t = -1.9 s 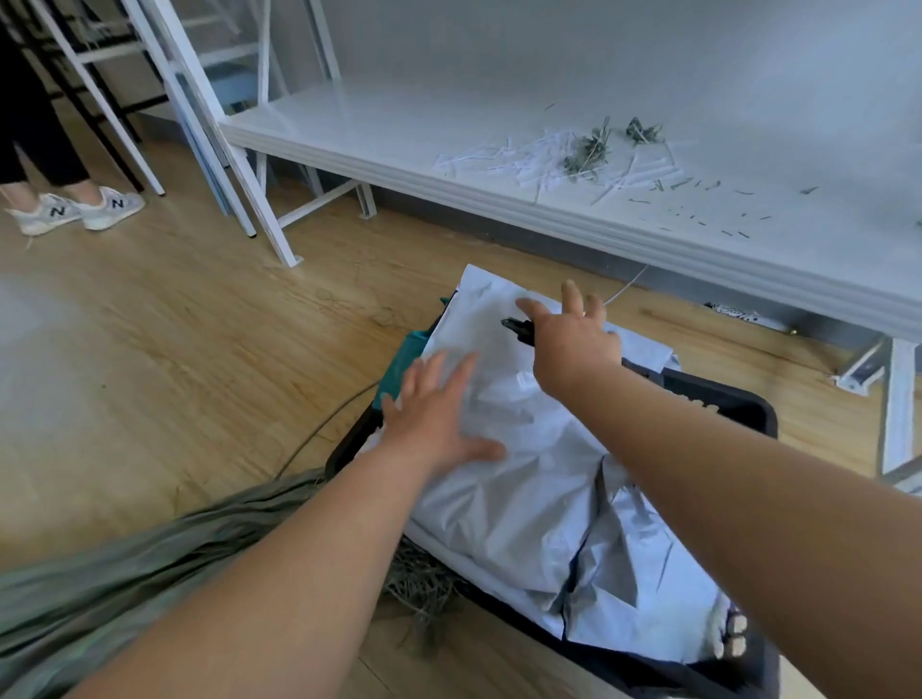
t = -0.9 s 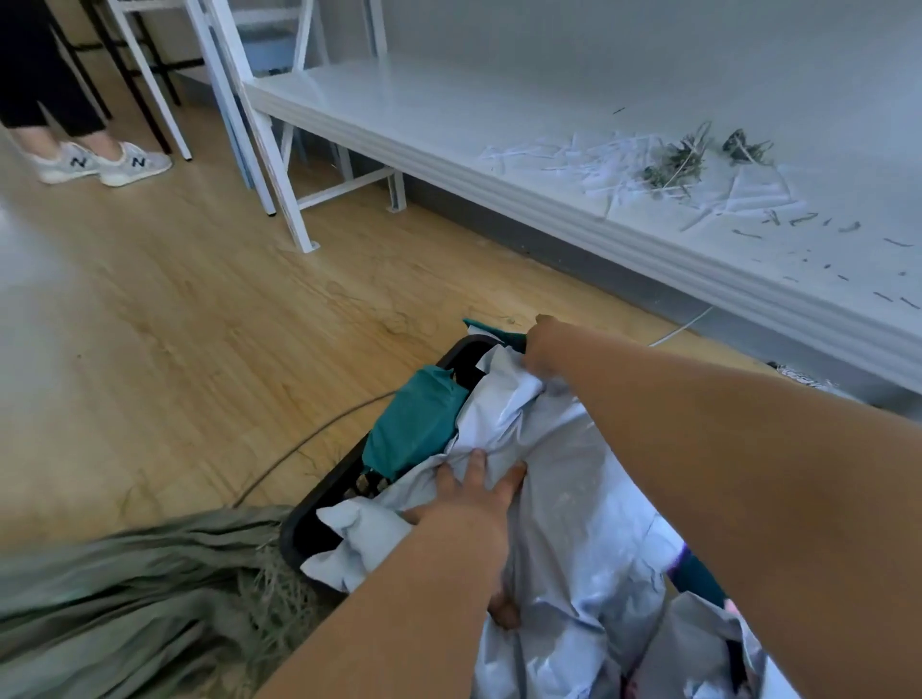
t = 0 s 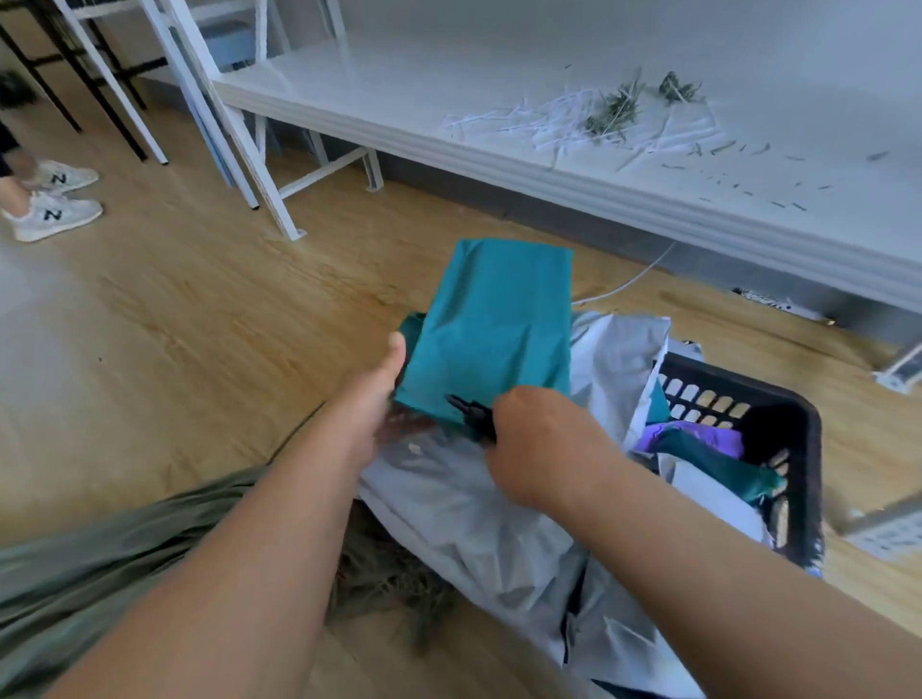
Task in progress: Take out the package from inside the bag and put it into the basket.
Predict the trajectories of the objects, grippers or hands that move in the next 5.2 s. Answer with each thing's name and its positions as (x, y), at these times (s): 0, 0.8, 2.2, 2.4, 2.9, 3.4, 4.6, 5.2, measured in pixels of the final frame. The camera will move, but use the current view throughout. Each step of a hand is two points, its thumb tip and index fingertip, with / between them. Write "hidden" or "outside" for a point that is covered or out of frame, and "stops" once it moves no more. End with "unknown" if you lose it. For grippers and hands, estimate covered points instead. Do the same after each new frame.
black utility knife: (483, 421) (541, 376) (678, 501) (672, 476) (671, 460) (723, 445) (522, 344) (484, 292)
teal plastic mailer: (493, 329) (476, 420) (243, 491) stops
grey plastic mailer: hidden hidden (651, 378) (651, 378) (634, 373) (694, 385) (379, 333) (317, 346)
left hand: (410, 337)/(435, 367) (496, 469)/(497, 375) (570, 476)/(603, 389) (555, 473)/(608, 397) (560, 469)/(608, 402) (585, 467)/(610, 389) (256, 409)/(222, 438) (247, 399)/(268, 386)
right hand: (492, 431)/(497, 438) (555, 390)/(548, 401) (663, 474)/(650, 457) (659, 450)/(657, 431) (662, 443)/(662, 445) (714, 409)/(700, 417) (522, 353)/(509, 343) (473, 303)/(477, 303)

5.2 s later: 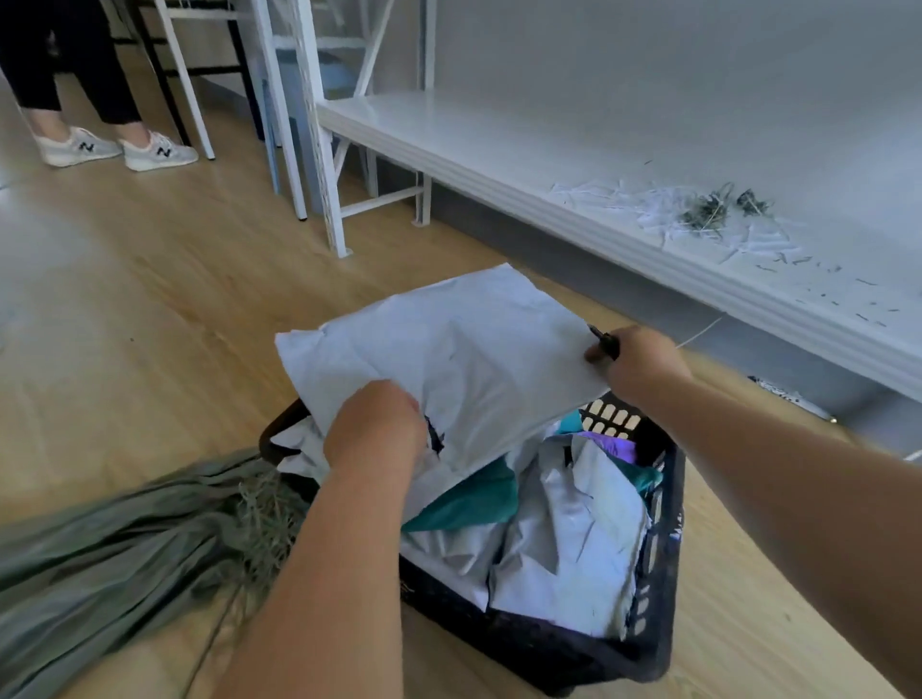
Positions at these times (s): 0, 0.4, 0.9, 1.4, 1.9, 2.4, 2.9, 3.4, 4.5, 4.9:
black utility knife: (612, 346) (507, 352) (572, 319) (654, 339) (600, 399) (657, 356) (726, 305) (579, 365) (383, 336) (193, 464)
grey plastic mailer: (447, 368) (420, 365) (426, 370) (416, 387) stops
grey plastic mailer: (616, 386) (616, 386) (616, 386) (616, 386) (616, 386) (637, 376) (666, 284) (471, 338) (488, 366) (488, 366)
left hand: (397, 408)/(405, 398) (476, 445)/(458, 385) (513, 403)/(489, 362) (667, 398)/(659, 346) (637, 421)/(637, 382) (638, 425)/(636, 386) (652, 326)/(653, 289) (321, 320)/(322, 312) (221, 388)/(212, 380) (178, 559)/(167, 549)
right hand: (604, 353)/(599, 353) (504, 373)/(481, 340) (574, 331)/(554, 317) (657, 352)/(648, 357) (607, 409)/(592, 391) (655, 360)/(660, 360) (718, 301)/(716, 311) (559, 377)/(549, 364) (373, 370)/(387, 351) (189, 488)/(209, 495)

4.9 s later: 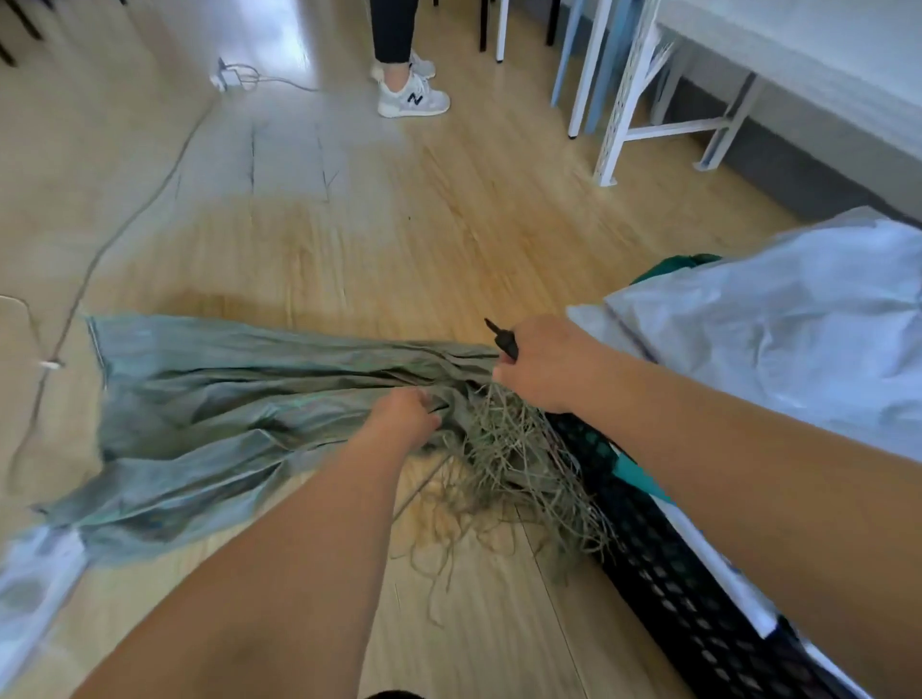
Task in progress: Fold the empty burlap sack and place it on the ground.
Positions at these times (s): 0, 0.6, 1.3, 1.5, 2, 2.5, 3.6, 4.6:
black utility knife: (509, 344) (495, 381) (597, 403) (664, 324) hidden hidden hidden hidden
green woven sack: (288, 418) (279, 401) (372, 347) (403, 249) hidden hidden hidden hidden
left hand: (436, 415)/(425, 401) (407, 425)/(395, 407) (423, 393)/(428, 359) (431, 268)/(425, 243) unknown
right hand: (501, 364)/(512, 377) (478, 389)/(490, 399) (572, 409)/(564, 382) (601, 337)/(589, 321) unknown

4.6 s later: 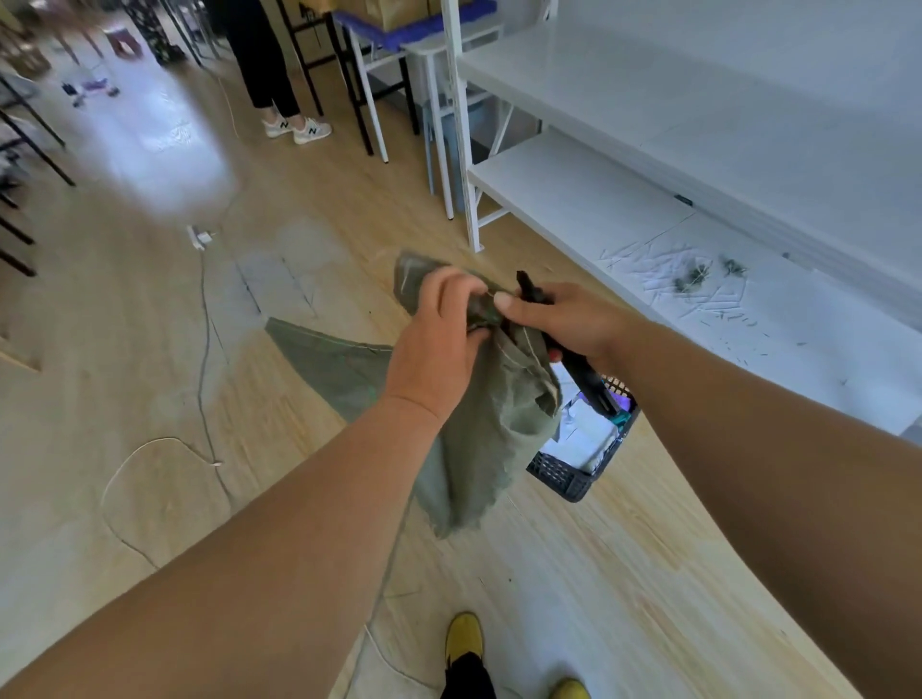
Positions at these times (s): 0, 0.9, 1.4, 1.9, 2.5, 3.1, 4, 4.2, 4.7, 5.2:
black utility knife: (568, 350) (590, 377) (528, 282) (579, 328) (587, 312) (709, 385) (592, 360) (612, 304) (604, 268) (603, 353)
green woven sack: (468, 396) (485, 389) (471, 411) (475, 424) (530, 435) (515, 418) (508, 375) (523, 348) (530, 305) (504, 415)
left hand: (481, 328)/(481, 292) (462, 284)/(454, 283) (466, 317)/(454, 312) (354, 364)/(367, 369) (471, 357)/(506, 364) (441, 307)/(440, 300) (545, 279)/(540, 256) (522, 321)/(456, 229) (480, 316)/(482, 325) (553, 334)/(522, 312)
right hand: (491, 301)/(509, 324) (563, 322)/(572, 334) (479, 317)/(501, 256) (538, 357)/(556, 342) (571, 325)/(554, 309) (652, 373)/(669, 331) (533, 307)/(535, 285) (568, 262)/(572, 247) (528, 218)/(588, 153) (534, 310)/(555, 299)

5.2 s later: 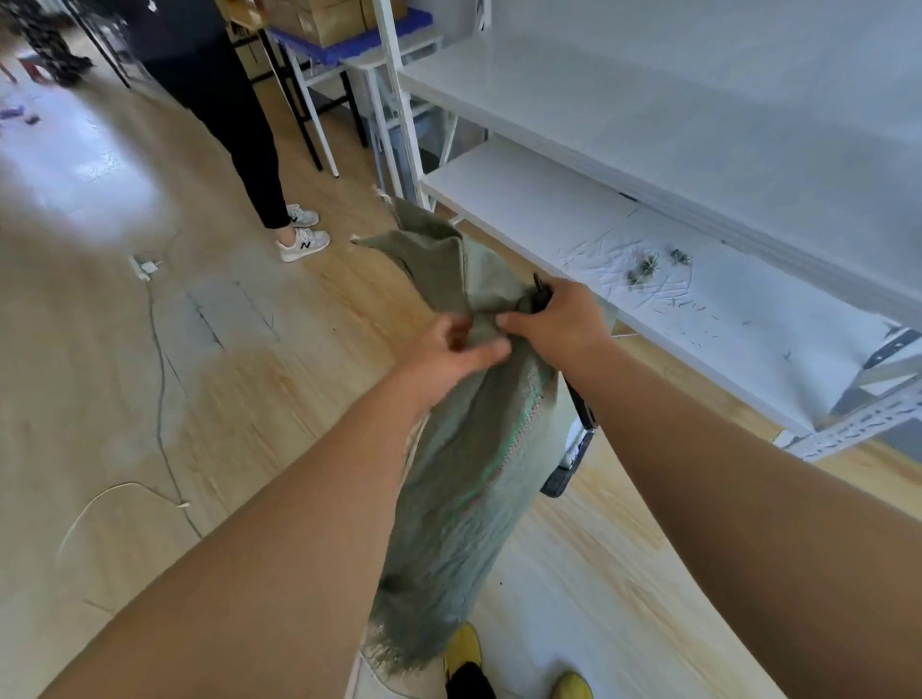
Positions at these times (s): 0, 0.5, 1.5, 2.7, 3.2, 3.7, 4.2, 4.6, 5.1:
black utility knife: (565, 355) (610, 401) (638, 378) (601, 365) (555, 315) (578, 410) (605, 389) (571, 326) (567, 364)
green woven sack: (475, 425) (475, 405) (487, 396) (497, 399) (520, 393) (493, 473) (541, 393) (533, 398) (509, 434)
left hand: (515, 342)/(484, 321) (438, 331)/(451, 332) (412, 347)/(403, 336) (480, 351)/(416, 317) (478, 409)/(475, 414) (485, 354)/(497, 361) (543, 435)/(531, 395) (471, 400)/(493, 387) (465, 364)/(475, 359)
right hand: (494, 319)/(514, 307) (560, 336)/(585, 353) (607, 312)/(618, 318) (554, 304)/(565, 315) (507, 237)/(513, 251) (499, 385)/(512, 333) (583, 334)/(572, 317) (587, 338)/(544, 301) (577, 367)/(534, 362)

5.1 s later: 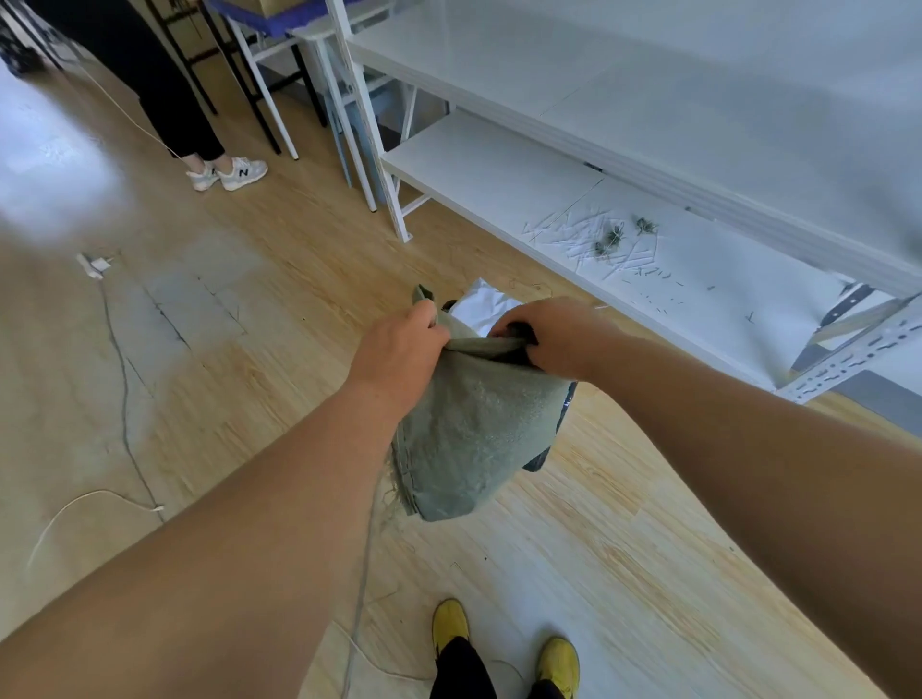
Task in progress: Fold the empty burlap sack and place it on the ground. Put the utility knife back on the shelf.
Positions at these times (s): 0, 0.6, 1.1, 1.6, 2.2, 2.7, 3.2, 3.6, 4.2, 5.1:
black utility knife: (524, 336) (810, 305) outside outside outside outside outside outside outside outside
green woven sack: (473, 411) (623, 391) (786, 364) outside outside outside outside (845, 430) stops
left hand: (421, 342)/(432, 336) (652, 343)/(665, 280) (807, 305)/(814, 313) outside outside outside outside (885, 430)/(874, 438) outside outside
right hand: (534, 338)/(491, 336) (793, 319)/(791, 309) outside outside outside outside outside outside outside outside/(918, 349)

